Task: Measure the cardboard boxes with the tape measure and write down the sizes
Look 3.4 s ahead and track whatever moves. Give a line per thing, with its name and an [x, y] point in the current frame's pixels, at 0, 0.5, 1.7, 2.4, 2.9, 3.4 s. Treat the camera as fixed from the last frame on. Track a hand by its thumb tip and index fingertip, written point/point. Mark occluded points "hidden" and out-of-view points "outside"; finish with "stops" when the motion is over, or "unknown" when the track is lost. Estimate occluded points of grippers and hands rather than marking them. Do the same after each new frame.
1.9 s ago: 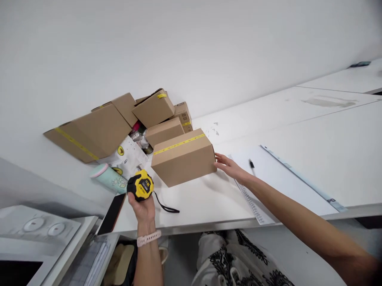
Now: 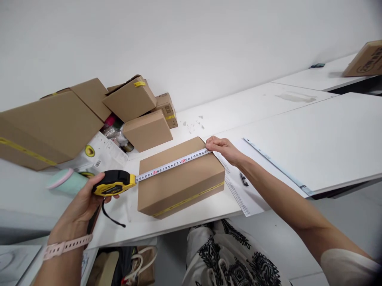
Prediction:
yellow and black tape measure: [113, 184] [118, 183] [120, 182] [120, 184] [109, 193] [248, 268]
left hand: [109, 172]/[115, 178] [113, 172]/[119, 177] [116, 172]/[121, 178] [114, 174]/[121, 182] [104, 182]/[113, 181] outside/[254, 253]
right hand: [205, 146]/[210, 152] [206, 144]/[210, 151] [203, 145]/[203, 143] [203, 145]/[203, 142] [203, 141]/[205, 144] [183, 129]/[188, 129]

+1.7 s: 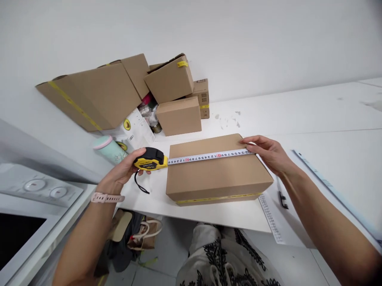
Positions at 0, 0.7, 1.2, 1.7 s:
yellow and black tape measure: [150, 160] [150, 162] [142, 168] outside
left hand: [149, 150]/[151, 156] [148, 152]/[150, 160] [141, 158]/[145, 158] outside
right hand: [246, 146]/[245, 143] [246, 145]/[245, 142] [251, 141]/[249, 145] [230, 121]/[235, 123]

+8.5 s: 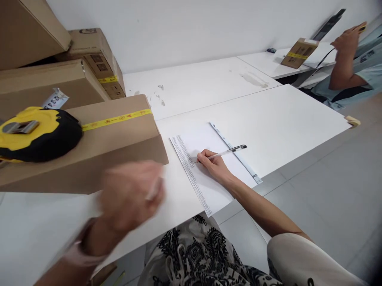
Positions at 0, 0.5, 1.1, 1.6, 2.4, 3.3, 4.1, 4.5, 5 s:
black and clear pen: [223, 153] [218, 160] [217, 160] [216, 161] [215, 159] stops
right hand: [197, 156]/[199, 163] [193, 163]/[202, 166] [195, 166]/[202, 168] stops

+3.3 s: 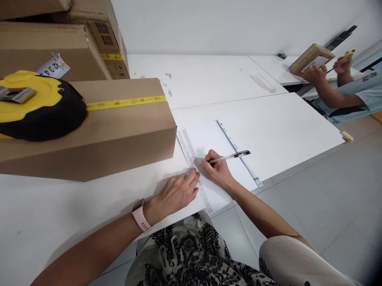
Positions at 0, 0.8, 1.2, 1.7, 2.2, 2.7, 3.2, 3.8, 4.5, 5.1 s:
cardboard box with yellow tape stripe: [97, 130] [97, 130] [97, 130] [97, 130] [97, 130] [97, 130] [97, 130] [97, 130] [116, 140] [114, 169]
yellow and black tape measure: [39, 106] [39, 106] [39, 106] [39, 106] [39, 106] [39, 106] [39, 106] [29, 101] outside hidden
black and clear pen: [227, 157] [227, 157] [227, 156] [227, 156] [229, 156] [231, 157] [198, 173] stops
left hand: [196, 187]/[198, 175] [196, 187]/[198, 175] [196, 187]/[198, 175] [196, 187]/[198, 174] [196, 187]/[198, 174] [196, 187]/[199, 174] [191, 183]/[196, 177] [55, 105]/outside unknown
right hand: [202, 162]/[209, 165] [202, 162]/[209, 165] [201, 162]/[209, 165] [201, 162]/[210, 165] [202, 161]/[210, 164] [204, 158]/[211, 161] [215, 152]/[205, 142] [210, 150]/[203, 144] [173, 154]/[168, 127] [170, 129]/[169, 109]

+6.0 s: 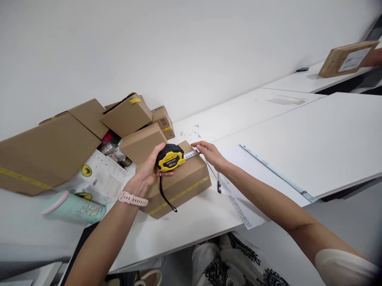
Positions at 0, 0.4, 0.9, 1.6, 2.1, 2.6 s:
yellow and black tape measure: [171, 159] [170, 158] [113, 191] [109, 199] [102, 204] [208, 249]
left hand: [166, 144]/[175, 154] [166, 143]/[174, 153] [104, 179]/[114, 187] [99, 190]/[112, 197] [90, 199]/[105, 197] [196, 245]/[209, 216]
right hand: [196, 145]/[191, 147] [185, 151]/[181, 152] [182, 153]/[180, 156] [182, 154]/[180, 156] [183, 152]/[184, 153] [167, 138]/[174, 144]

